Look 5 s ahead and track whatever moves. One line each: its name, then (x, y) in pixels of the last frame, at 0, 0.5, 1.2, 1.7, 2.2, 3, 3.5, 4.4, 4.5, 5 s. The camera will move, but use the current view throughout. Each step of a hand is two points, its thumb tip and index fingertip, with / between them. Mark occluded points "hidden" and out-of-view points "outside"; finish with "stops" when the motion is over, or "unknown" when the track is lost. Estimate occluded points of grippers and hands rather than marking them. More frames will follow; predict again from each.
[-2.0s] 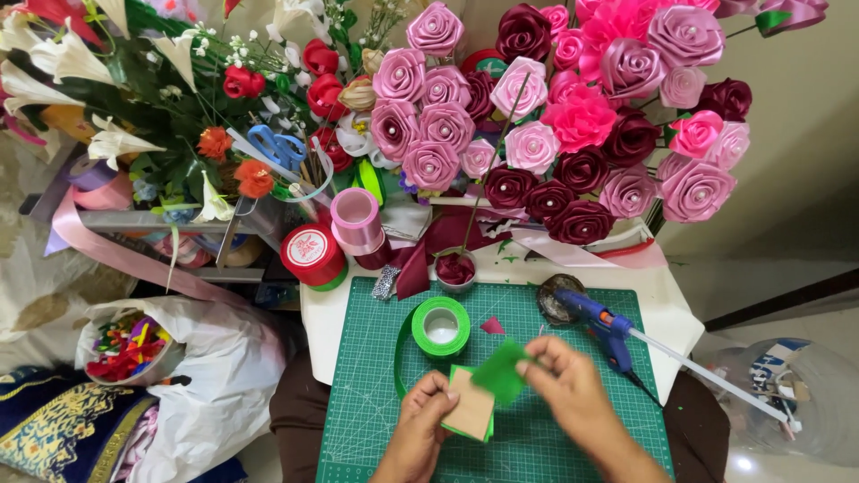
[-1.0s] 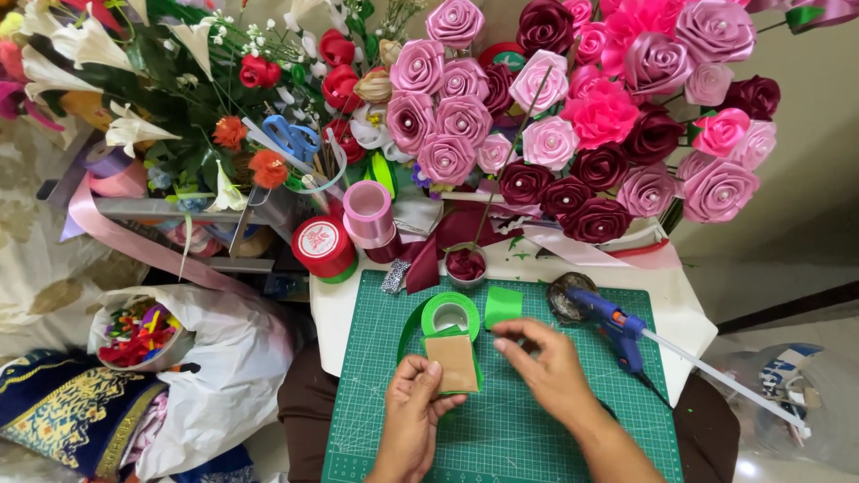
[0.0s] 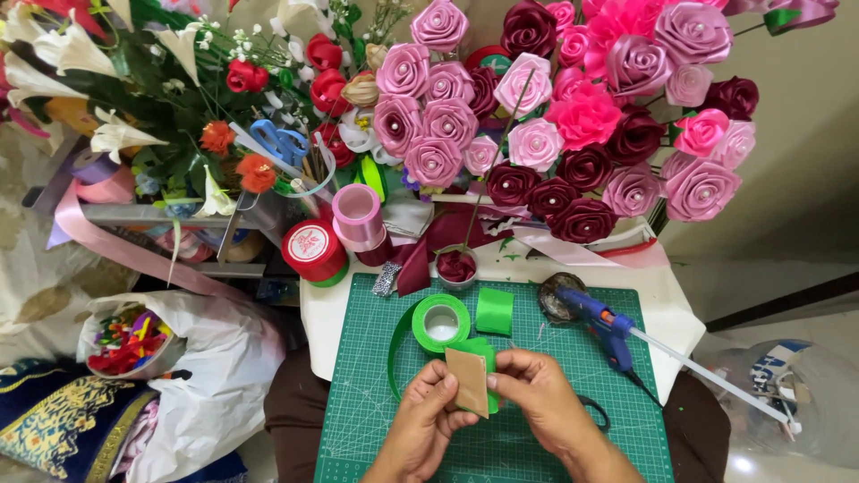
brown cardboard square: (467, 381) (458, 383) (511, 465) (498, 451) (496, 456) (540, 412) (508, 410) (428, 394) (380, 388) hidden
cut green ribbon piece: (486, 365) (500, 341) (487, 303) stops
green satin ribbon roll: (440, 322) (440, 322) (440, 322) (440, 322) (440, 322) (452, 339) (451, 339) (446, 337) (448, 338) (440, 330)
left hand: (454, 376)/(455, 383) (448, 378)/(462, 369) (500, 460)/(499, 448) (420, 410)/(435, 389) (438, 420)/(435, 418) (511, 420)/(516, 380) (480, 396)/(471, 386) (420, 398)/(412, 382) (366, 391)/(356, 379) outside
right hand: (484, 380)/(486, 376) (513, 347)/(517, 335) (500, 308)/(506, 290) (478, 369)/(463, 354) (500, 453)/(503, 440) (546, 400)/(543, 381) (512, 395)/(510, 378) (448, 390)/(455, 371) (453, 381)/(454, 349) (478, 341)/(462, 323)

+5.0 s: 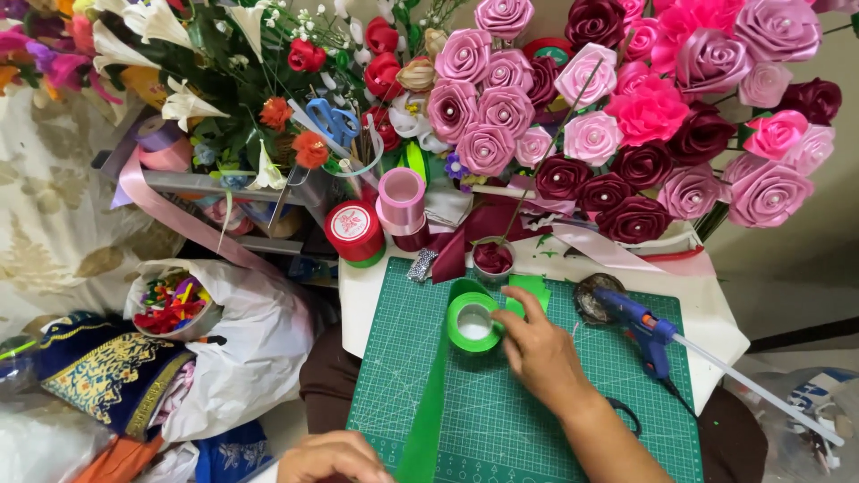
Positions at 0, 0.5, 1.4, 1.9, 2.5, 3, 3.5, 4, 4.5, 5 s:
brown cardboard square: hidden hidden (496, 365) (503, 361) (496, 364) (518, 383) (513, 385) (508, 393) (501, 415) (497, 400)
green satin ribbon roll: (474, 322) (475, 304) stops
left hand: outside/(387, 481) (442, 474)/(403, 456) (490, 368)/(480, 347) (497, 368)/(487, 344) (490, 369)/(478, 352) (503, 402)/(509, 400) (506, 420)/(521, 418) (463, 392)/(480, 357) (466, 418)/(506, 334) (460, 397)/(499, 326)
right hand: (511, 336)/(497, 317) (527, 329)/(512, 307) (507, 382)/(505, 373) (516, 377)/(514, 372) (510, 383)/(509, 377) (509, 386)/(499, 380) (517, 391)/(510, 394) (517, 389)/(508, 386) (506, 412)/(502, 416) (508, 411)/(512, 419)

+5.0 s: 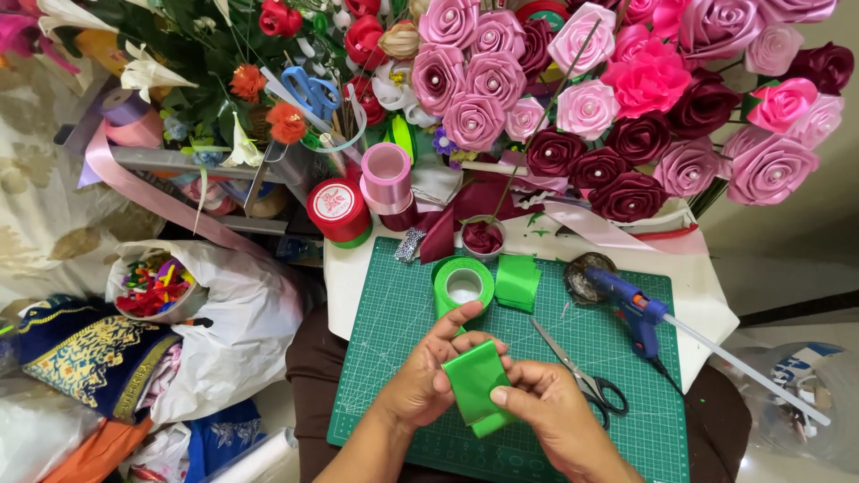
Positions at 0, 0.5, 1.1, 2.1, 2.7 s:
brown cardboard square: (478, 385) (478, 380) (478, 367) (492, 343) (496, 336)
left hand: (440, 382)/(484, 308) (450, 396)/(495, 316) (449, 405)/(486, 314) (479, 365)/(475, 351) (478, 362)/(471, 344)
right hand: (492, 393)/(495, 401) (489, 390)/(476, 381) (495, 382)/(489, 380) (507, 363)/(509, 349) (508, 358)/(514, 343)

